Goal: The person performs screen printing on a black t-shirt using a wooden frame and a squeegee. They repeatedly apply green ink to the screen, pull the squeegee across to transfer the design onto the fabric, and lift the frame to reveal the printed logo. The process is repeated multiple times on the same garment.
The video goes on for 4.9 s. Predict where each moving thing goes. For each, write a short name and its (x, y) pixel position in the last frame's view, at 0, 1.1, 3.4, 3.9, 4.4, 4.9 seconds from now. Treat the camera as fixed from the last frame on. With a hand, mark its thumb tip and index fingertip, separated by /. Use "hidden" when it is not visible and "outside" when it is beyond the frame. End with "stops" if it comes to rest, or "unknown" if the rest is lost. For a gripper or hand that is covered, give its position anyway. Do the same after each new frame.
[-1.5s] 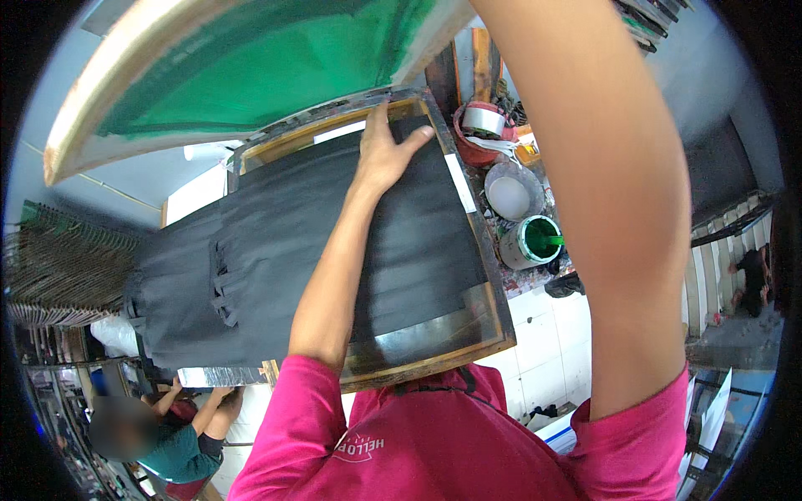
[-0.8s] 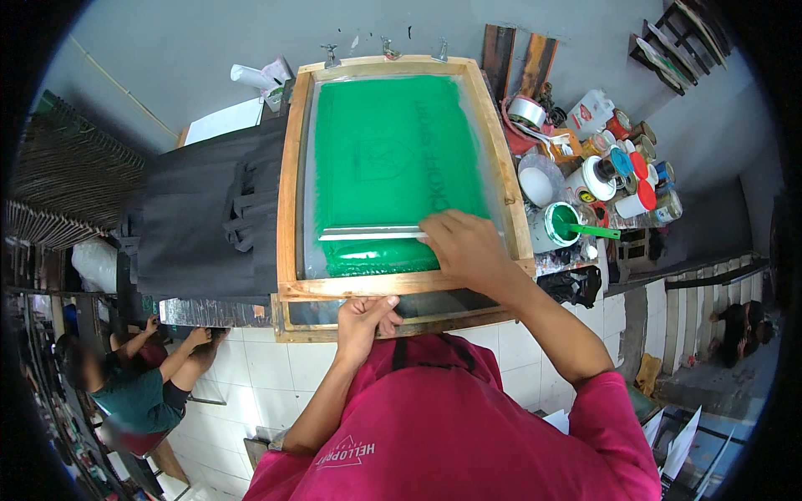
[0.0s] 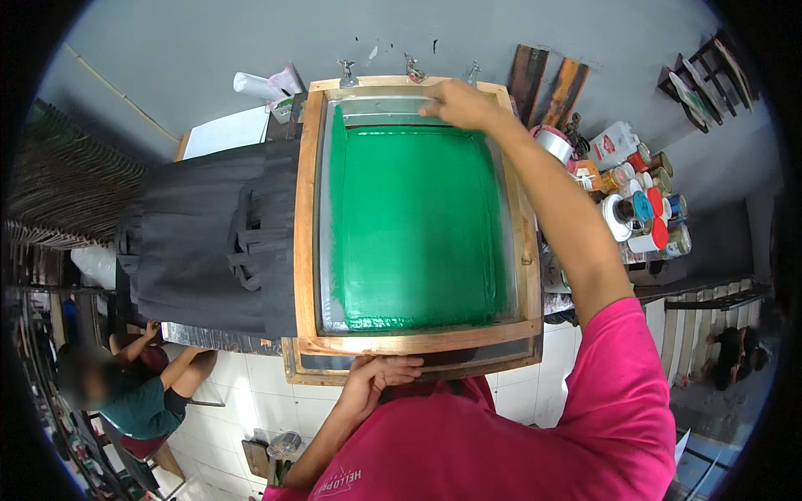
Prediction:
wooden screen printing frame with green mesh: (416, 219) (416, 220) hidden hidden (501, 31) (424, 216)
metal-handled squeegee: (399, 113) (408, 217) hidden hidden hidden (427, 312)
black fabric tote bag: (182, 240) (182, 240) (383, 234) (396, 222) (402, 229) (274, 242)
left hand: (391, 359)/(408, 355) (375, 222)/(365, 209) (495, 185)/(460, 131) (511, 180)/(472, 125) (533, 152)/(491, 103) (411, 349)/(417, 353)
right hand: (420, 112)/(423, 102) (431, 229)/(460, 213) unknown

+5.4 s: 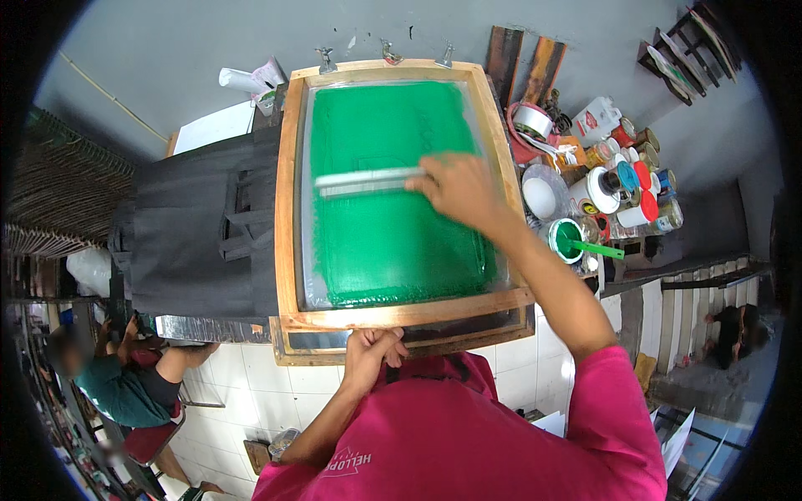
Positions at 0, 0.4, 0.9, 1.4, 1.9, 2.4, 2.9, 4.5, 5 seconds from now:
wooden screen printing frame with green mesh: (399, 190) (398, 196) (400, 193) (400, 193) (400, 193) (392, 145) (398, 12) hidden (398, 129)
metal-handled squeegee: (382, 182) (376, 74) (376, 100) (386, 199) (399, 295) (405, 89) hidden hidden (422, 36)
black fabric tote bag: (261, 223) (261, 223) (261, 223) (261, 223) (261, 223) (377, 271) (349, 208) (224, 214) (224, 214)
black fabric tote bag: (178, 235) (178, 235) (178, 235) (178, 235) (178, 235) (178, 235) (178, 235) (397, 198) (253, 200)
left hand: (399, 330)/(401, 351) (385, 337)/(405, 336) (348, 105)/(340, 93) (352, 205)/(345, 198) (349, 322)/(325, 282) (290, 244)/(216, 200) (202, 218)/(192, 218) (498, 155)/(459, 103) (393, 223)/(402, 204)
right hand: (408, 186)/(429, 173) (397, 78)/(410, 64) (388, 111)/(416, 95) (403, 211)/(436, 191) (435, 303)/(439, 286) (519, 140)/(529, 112) unknown

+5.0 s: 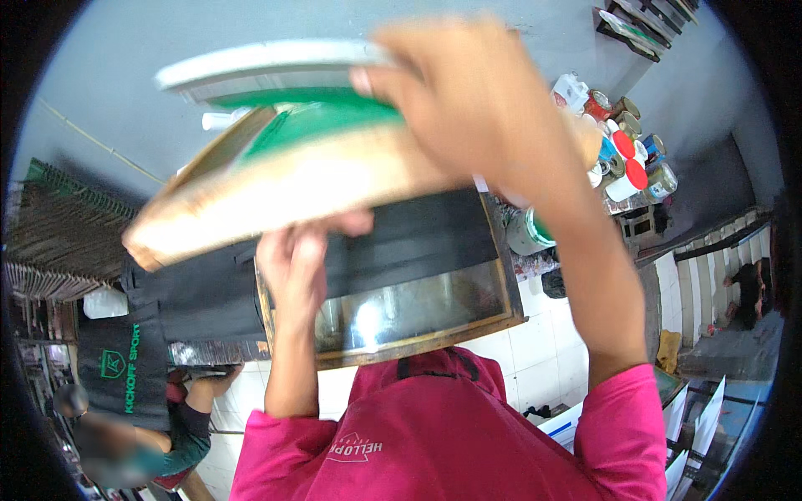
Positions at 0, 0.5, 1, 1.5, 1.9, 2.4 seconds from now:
wooden screen printing frame with green mesh: (332, 144) (369, 202) stops
metal-handled squeegee: (301, 69) (361, 263) (346, 199) (335, 99) (332, 123) (347, 213)
left hand: (326, 222)/(344, 207) (381, 326)/(387, 336) (380, 330)/(384, 352) (351, 330)/(375, 329) (303, 135)/(296, 123) (318, 223)/(312, 216)
right hand: (358, 94)/(387, 78) (409, 272)/(407, 258) (377, 196)/(386, 186) (350, 98)/(363, 86) (344, 130)/(368, 114) (366, 217)/(394, 197)

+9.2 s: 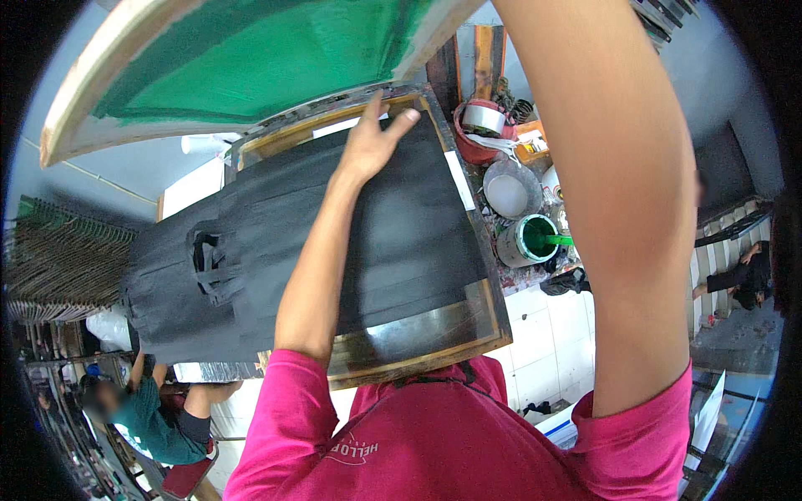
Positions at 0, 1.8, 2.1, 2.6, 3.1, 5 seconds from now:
wooden screen printing frame with green mesh: (263, 53) (352, 226) (352, 226) (352, 226) (352, 226) hidden
metal-handled squeegee: hidden (307, 114) (307, 138) (325, 227) (361, 326) hidden
black fabric tote bag: (351, 238) (231, 265) stops
black fabric tote bag: (163, 288) (163, 288) (163, 288) (163, 288) (163, 288) (348, 236)
left hand: (406, 120)/(370, 96) (344, 364)/(362, 368) (273, 163)/(263, 147) (299, 239)/(292, 232) (333, 357)/(305, 324) (432, 173)/(396, 128)
right hand: outside (318, 114)/(332, 97) (321, 144)/(344, 124) (345, 232)/(372, 210) (399, 327)/(398, 317) unknown

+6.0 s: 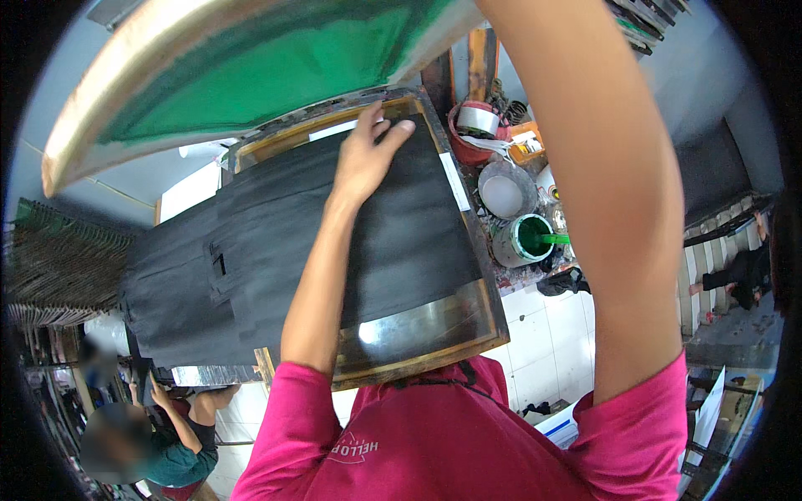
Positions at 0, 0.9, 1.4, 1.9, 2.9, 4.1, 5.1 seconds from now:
wooden screen printing frame with green mesh: (269, 65) (351, 225) (352, 226) (344, 229) (344, 229) (272, 78) hidden
metal-handled squeegee: hidden (346, 333) (312, 159) (311, 126) (346, 321) hidden hidden
black fabric tote bag: (351, 238) (239, 277) (239, 277) (239, 277) (239, 277) (341, 232) (174, 336)
black fabric tote bag: (165, 291) (165, 291) (165, 291) (165, 291) (165, 291) (165, 291) (335, 246)
left hand: (411, 132)/(378, 107) (364, 354)/(370, 370) (359, 364)/(371, 369) (322, 285)/(327, 275) (314, 331)/(309, 323) (257, 270)/(242, 270) (418, 174)/(385, 135)
right hand: outside (391, 337)/(385, 325) (336, 160)/(340, 151) (322, 130)/(343, 112) (373, 314)/(393, 299) outside unknown

